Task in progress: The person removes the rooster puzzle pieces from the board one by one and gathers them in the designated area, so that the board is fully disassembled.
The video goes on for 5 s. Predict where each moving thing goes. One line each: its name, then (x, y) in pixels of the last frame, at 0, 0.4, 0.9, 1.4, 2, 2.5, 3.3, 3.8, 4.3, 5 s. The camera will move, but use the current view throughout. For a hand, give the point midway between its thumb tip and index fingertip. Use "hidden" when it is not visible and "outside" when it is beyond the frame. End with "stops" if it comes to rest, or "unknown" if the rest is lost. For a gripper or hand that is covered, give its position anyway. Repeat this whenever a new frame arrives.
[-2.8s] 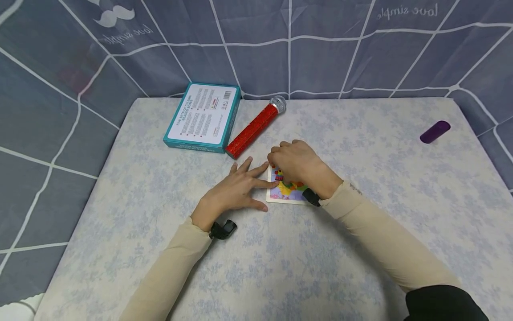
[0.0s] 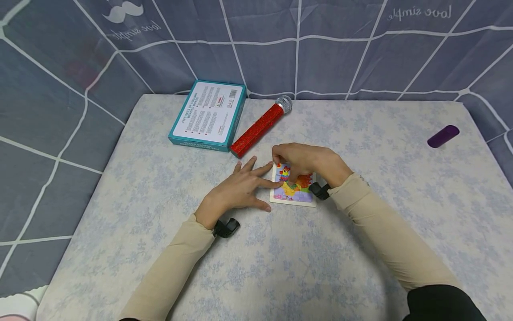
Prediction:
rooster head puzzle piece: (283, 171) (284, 171) (283, 170) (284, 169) (326, 168) (333, 173) (334, 174) stops
right hand: (282, 175) (281, 172) (278, 165) (282, 161) (322, 159) (330, 163) (329, 166) (332, 170) (319, 162) (286, 172)

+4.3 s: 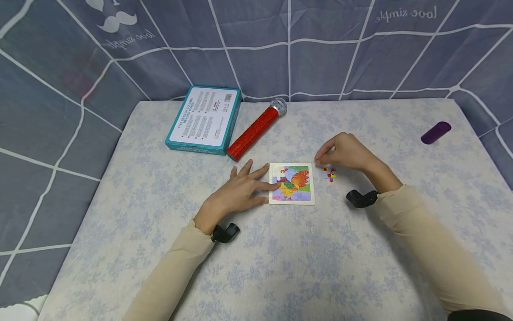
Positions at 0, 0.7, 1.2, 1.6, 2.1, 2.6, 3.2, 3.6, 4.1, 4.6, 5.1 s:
blue sky puzzle piece: (290, 171) (290, 171) (289, 172) (289, 171) (291, 171) (292, 171) (294, 171) (294, 170) (306, 168) (340, 171) (349, 174)
right hand: (314, 162) (282, 173) (282, 174) (282, 171) (290, 168) (290, 165) (292, 167) (294, 165) (309, 162) (338, 164) (349, 167)

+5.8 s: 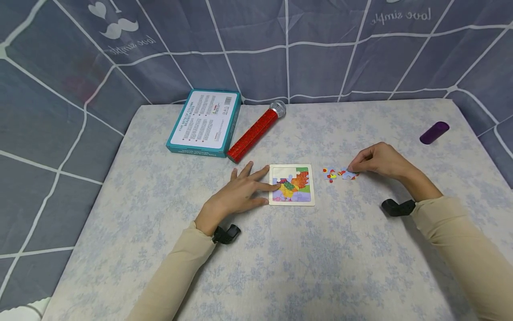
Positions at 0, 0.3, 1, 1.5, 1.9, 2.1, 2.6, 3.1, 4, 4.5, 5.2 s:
green and orange tail puzzle piece: (302, 174) (302, 174) (302, 174) (302, 174) (303, 174) (303, 174) (305, 174) (304, 173) (348, 175) (365, 175) (365, 176)
right hand: (348, 169) (349, 166) (311, 166) (299, 175) (301, 177) (299, 178) (300, 172) (300, 166) (342, 167) (360, 166) (360, 167)

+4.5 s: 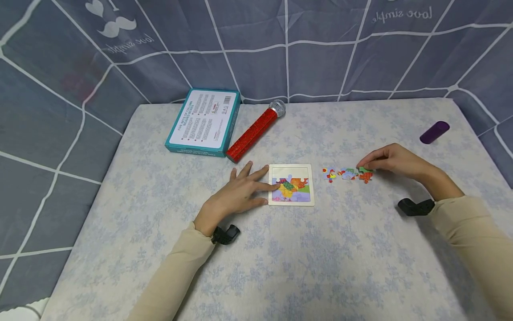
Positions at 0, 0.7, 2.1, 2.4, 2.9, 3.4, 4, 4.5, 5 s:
right hand: (360, 166) (360, 167) (306, 170) (287, 178) (281, 183) stops

